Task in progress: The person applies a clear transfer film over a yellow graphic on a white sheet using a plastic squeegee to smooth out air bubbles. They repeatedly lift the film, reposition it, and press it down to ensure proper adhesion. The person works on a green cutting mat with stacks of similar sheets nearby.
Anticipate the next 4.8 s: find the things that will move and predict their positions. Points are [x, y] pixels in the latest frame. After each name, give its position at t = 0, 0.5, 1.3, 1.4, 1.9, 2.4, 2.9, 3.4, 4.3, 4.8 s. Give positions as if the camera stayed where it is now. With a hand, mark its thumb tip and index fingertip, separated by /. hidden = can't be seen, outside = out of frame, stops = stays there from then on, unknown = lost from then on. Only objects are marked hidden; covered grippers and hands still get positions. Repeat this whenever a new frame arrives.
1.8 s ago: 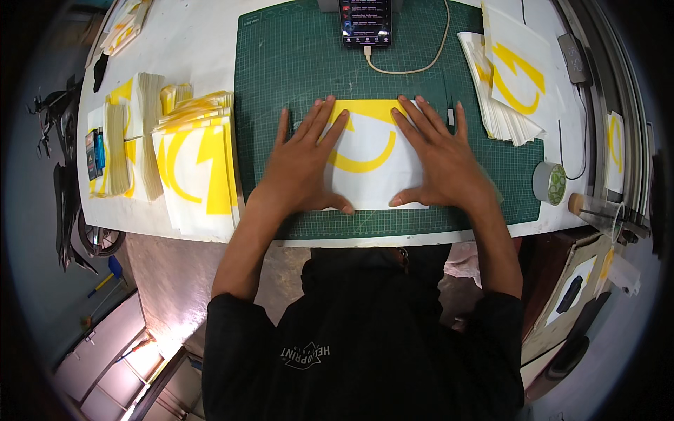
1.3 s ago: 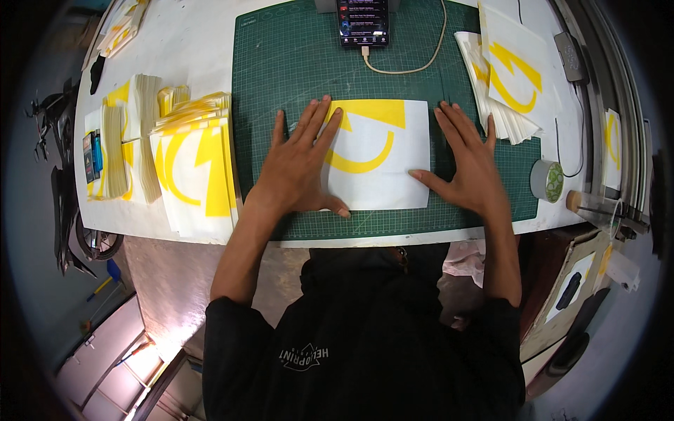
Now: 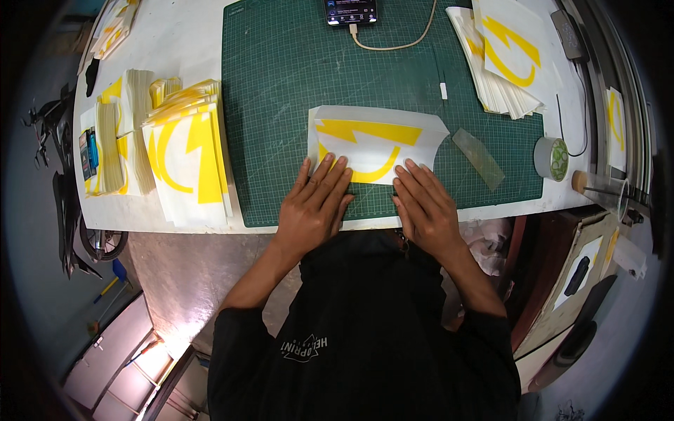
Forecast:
white paper bag with yellow logo: [374, 147] [374, 147] [374, 147] [374, 146] [371, 146] [373, 148] [376, 142] [378, 141] [378, 139] [387, 138]
clear plastic squeegee strip: [478, 159] [478, 159] [478, 159] [478, 159] [478, 159] [478, 159] [486, 159] [430, 128] [417, 139] [379, 223]
left hand: [345, 197]/[349, 170] [353, 201]/[351, 169] [405, 217]/[389, 162] [404, 218]/[388, 163] [370, 172]/[359, 123] [370, 166]/[347, 116] [356, 188]/[334, 139] [361, 189]/[326, 131] [356, 129]/[358, 115] [381, 164]/[381, 128]
right hand: [399, 198]/[398, 181] [387, 202]/[391, 176] [412, 176]/[419, 153] [399, 150]/[401, 132] [384, 119]/[392, 104] [417, 160]/[437, 117] [485, 179]/[498, 170] [430, 162]/[432, 139] [410, 176]/[413, 154] [398, 237]/[390, 229]

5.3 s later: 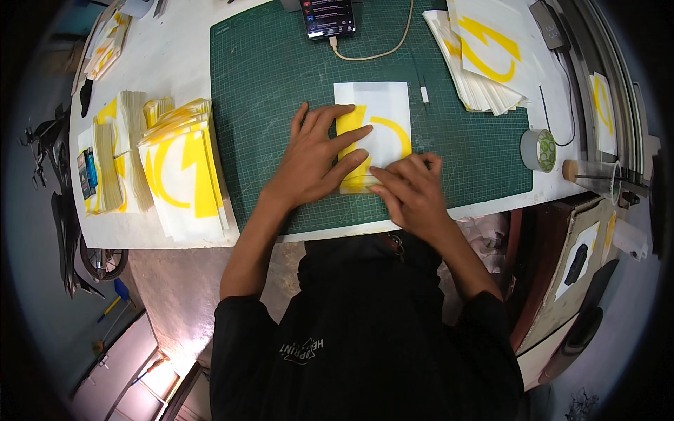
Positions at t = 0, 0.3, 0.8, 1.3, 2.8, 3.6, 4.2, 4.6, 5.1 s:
white paper bag with yellow logo: [373, 138] [372, 137] [359, 162] [248, 188] [179, 195] stops
white paper bag with yellow logo: [488, 42] [488, 42] [488, 42] [483, 35] [373, 137] [381, 158] [359, 152] [349, 134] [342, 131]
clear plastic squeegee strip: [368, 182] [420, 166] [462, 130] stops
left hand: [367, 172]/[365, 131] [371, 198]/[369, 132] [353, 195]/[349, 167] [220, 177]/[210, 153] [305, 143]/[324, 162] [308, 146]/[297, 129] [306, 138]/[331, 134] [321, 171]/[283, 119] [344, 186]/[351, 168]
right hand: [379, 192]/[374, 174] [434, 179]/[436, 161] [415, 171]/[427, 148] [483, 80]/[485, 62] [437, 137]/[436, 135] [441, 159]/[419, 141] [435, 160]/[410, 132] [394, 157]/[415, 111] [399, 149]/[416, 112]

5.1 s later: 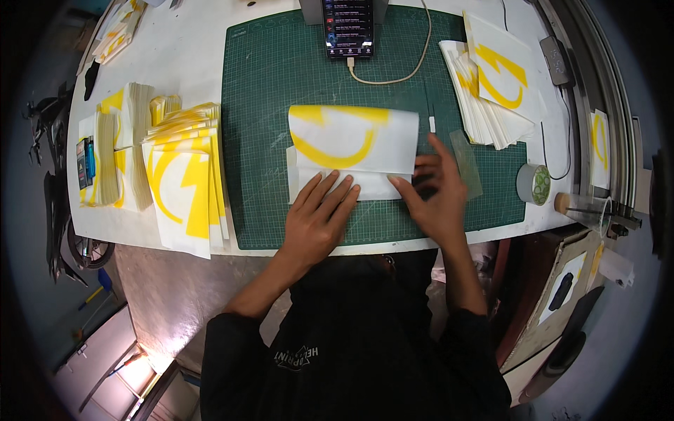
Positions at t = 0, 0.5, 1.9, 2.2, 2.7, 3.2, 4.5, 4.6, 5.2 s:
left hand: [347, 205]/[356, 189] [342, 217]/[347, 197] [326, 203]/[325, 153] [328, 204]/[317, 122] [325, 209]/[316, 117] [315, 213]/[309, 114] unknown
right hand: [404, 175]/[425, 142] [390, 212]/[390, 197] [371, 202]/[373, 146] [372, 203]/[375, 119] [366, 204]/[358, 135] [383, 203]/[378, 124] [382, 196]/[377, 114] [354, 192]/[352, 114] [379, 176]/[382, 111]

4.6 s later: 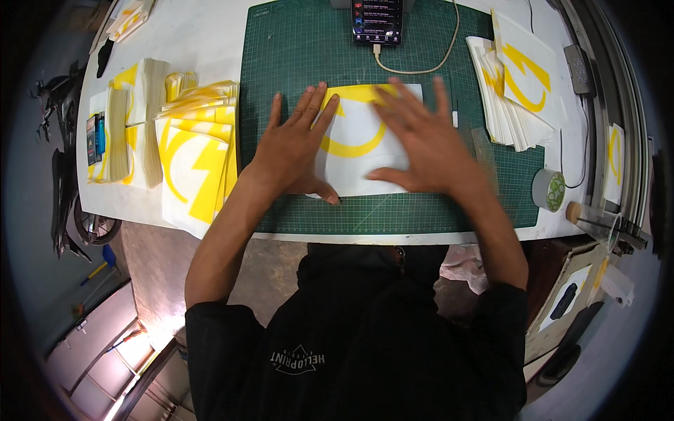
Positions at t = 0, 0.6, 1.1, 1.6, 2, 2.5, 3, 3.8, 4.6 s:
white paper bag with yellow logo: [366, 139] [369, 136] [370, 150] [369, 155] [369, 156] [367, 156] [365, 156] [374, 171] [378, 173]
left hand: [331, 201]/[334, 96] [339, 192]/[334, 88] [335, 183]/[353, 164] [352, 208]/[350, 178] [350, 208]/[350, 181] [347, 207]/[349, 183] [333, 205]/[331, 174] [406, 239]/[397, 189] [372, 193]/[347, 138]
right hand: [371, 181]/[374, 102] [397, 168]/[405, 101] [405, 184]/[393, 169] [391, 206]/[393, 187] [392, 206]/[394, 188] [392, 205]/[395, 187] [398, 200]/[403, 175] [391, 143]/[392, 139] [356, 196]/[370, 149]

